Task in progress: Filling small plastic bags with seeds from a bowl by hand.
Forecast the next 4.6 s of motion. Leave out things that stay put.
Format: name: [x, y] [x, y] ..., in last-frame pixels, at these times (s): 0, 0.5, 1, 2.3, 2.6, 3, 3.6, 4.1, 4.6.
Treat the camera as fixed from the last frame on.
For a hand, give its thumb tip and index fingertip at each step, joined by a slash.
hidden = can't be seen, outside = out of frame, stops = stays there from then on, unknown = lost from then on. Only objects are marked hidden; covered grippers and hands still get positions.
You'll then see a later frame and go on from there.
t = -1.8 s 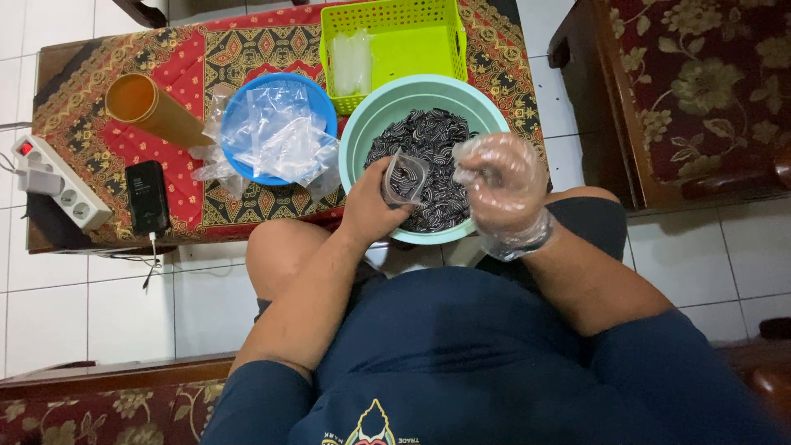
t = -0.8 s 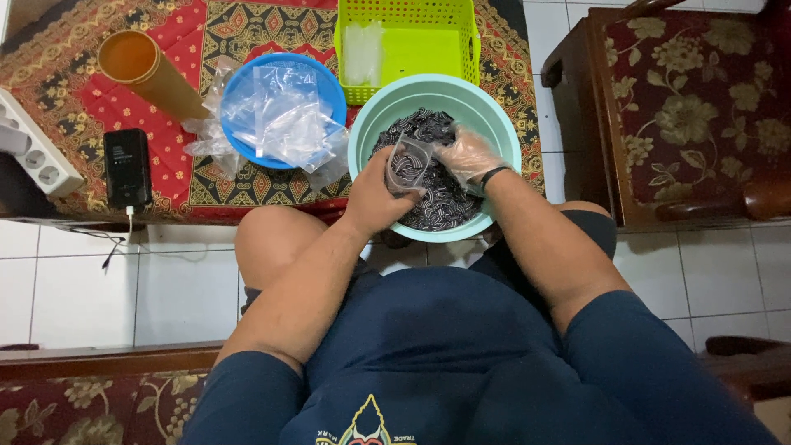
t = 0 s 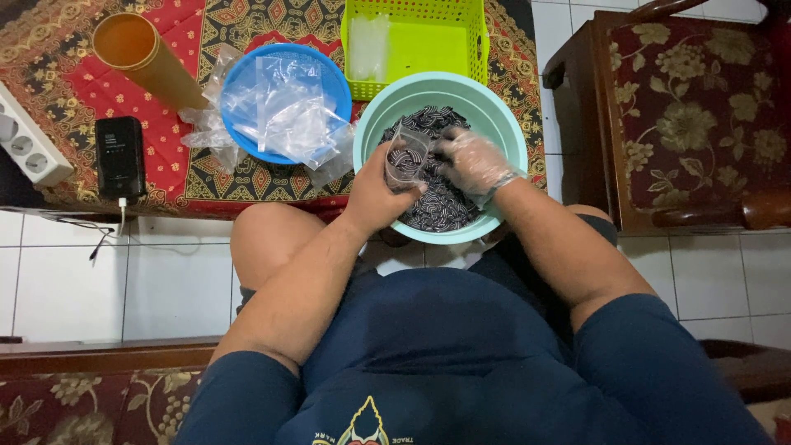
right hand: [442, 171]/[434, 150] [436, 223]/[426, 198] [455, 155]/[457, 130] [437, 203]/[427, 172] [443, 193]/[445, 177] [462, 159]/[458, 143] [469, 146]/[468, 137] [453, 179]/[459, 172] [508, 151]/[510, 133]

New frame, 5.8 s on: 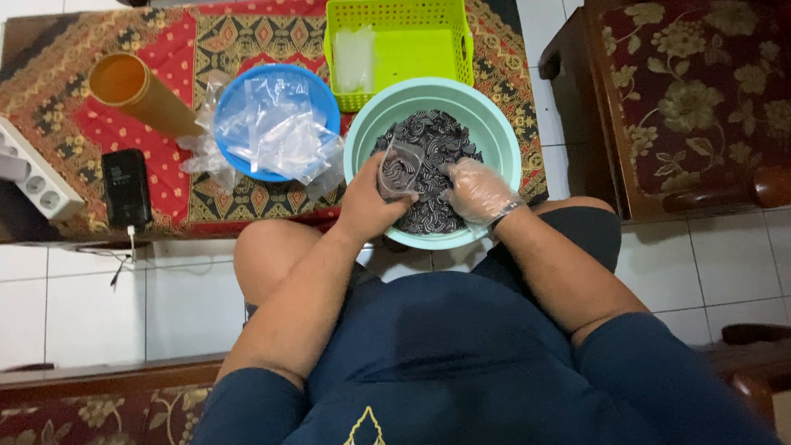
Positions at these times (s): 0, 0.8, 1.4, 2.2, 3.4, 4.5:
right hand: [448, 194]/[450, 179] [455, 172]/[451, 160] [456, 150]/[454, 141] [440, 172]/[434, 142] [436, 177]/[436, 171] [436, 167]/[436, 149]

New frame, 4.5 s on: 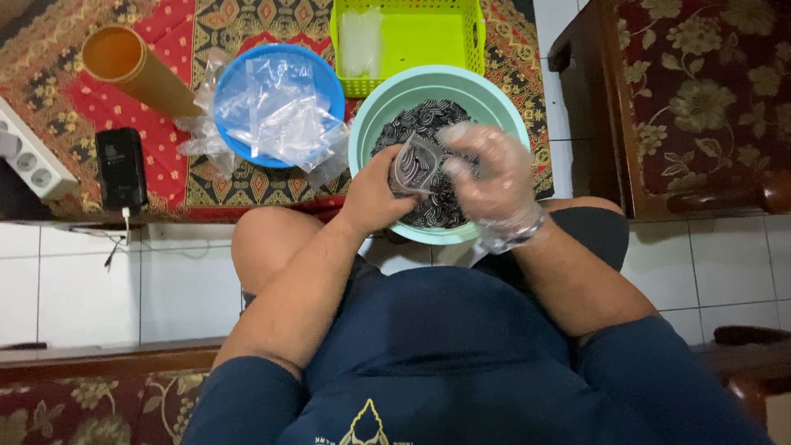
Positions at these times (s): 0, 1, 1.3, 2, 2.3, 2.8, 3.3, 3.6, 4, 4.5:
small clear plastic bag of dark striped pieces: [414, 167] [396, 157] [412, 172] [392, 152] [407, 157] [409, 158] [408, 162] [407, 157] stops
left hand: [423, 196]/[408, 146] [414, 179]/[387, 133] [416, 192]/[404, 147] [406, 173]/[390, 123] [411, 178]/[403, 129] [413, 180]/[404, 131] [410, 185]/[404, 133] [411, 183]/[403, 132] stops
right hand: [447, 161]/[447, 141] [445, 182]/[445, 181] [442, 164]/[433, 144] [444, 140]/[439, 137] [486, 120]/[480, 107] [486, 123]/[469, 114] [436, 136]/[439, 117] [447, 109]/[452, 103] [442, 156]/[449, 141] [462, 179]/[457, 164]

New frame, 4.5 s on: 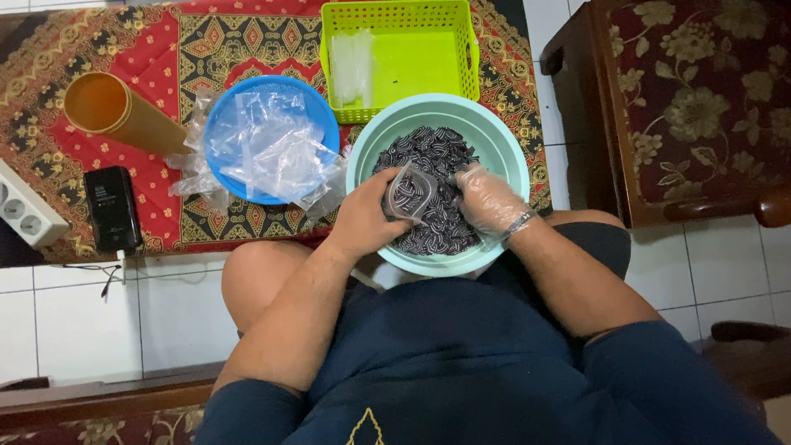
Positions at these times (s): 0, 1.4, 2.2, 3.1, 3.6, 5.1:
right hand: [462, 207]/[456, 192] [423, 189]/[426, 180] [428, 185]/[425, 179] [456, 157]/[453, 157] [445, 212]/[446, 208] [431, 179]/[443, 159]

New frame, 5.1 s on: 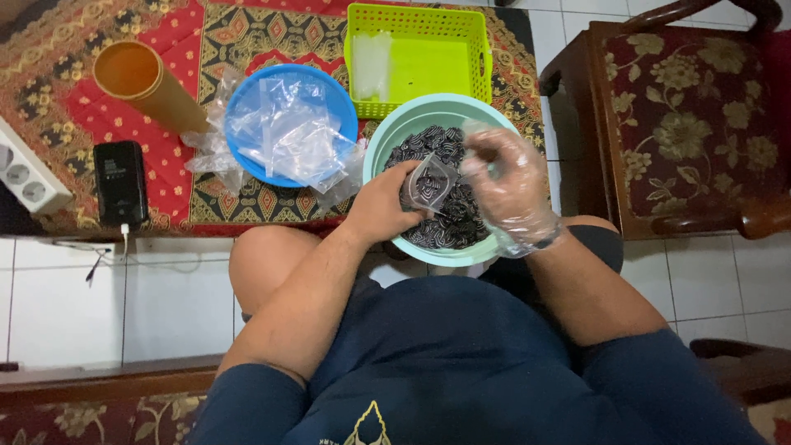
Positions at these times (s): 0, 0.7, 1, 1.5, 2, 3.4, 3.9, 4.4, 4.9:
right hand: [459, 158]/[469, 142] [454, 190]/[456, 183] [460, 179]/[463, 180] [488, 167]/[490, 162] [459, 173]/[463, 172] [501, 176]/[497, 175] [464, 189]/[465, 177] [464, 198]/[457, 178] [464, 194]/[460, 187]

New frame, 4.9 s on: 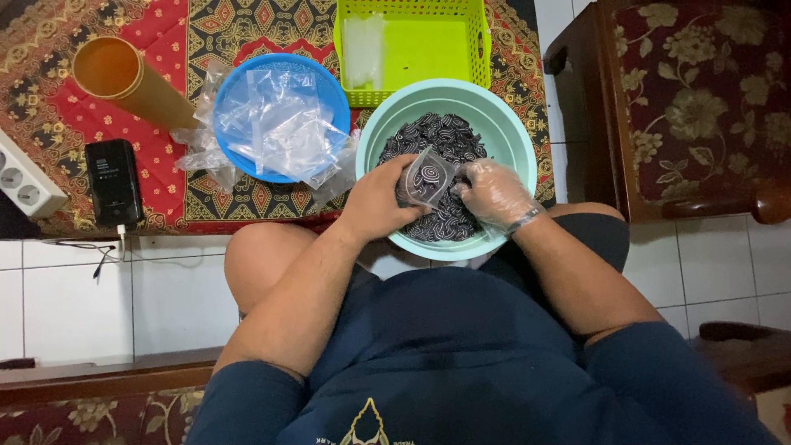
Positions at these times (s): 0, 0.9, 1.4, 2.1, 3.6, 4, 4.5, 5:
right hand: [461, 185]/[458, 177] [468, 168]/[469, 155] [450, 198]/[450, 184] [471, 158]/[471, 158] [458, 167]/[455, 164] [436, 171]/[443, 162] [442, 174]/[439, 173] [436, 179]/[443, 173]

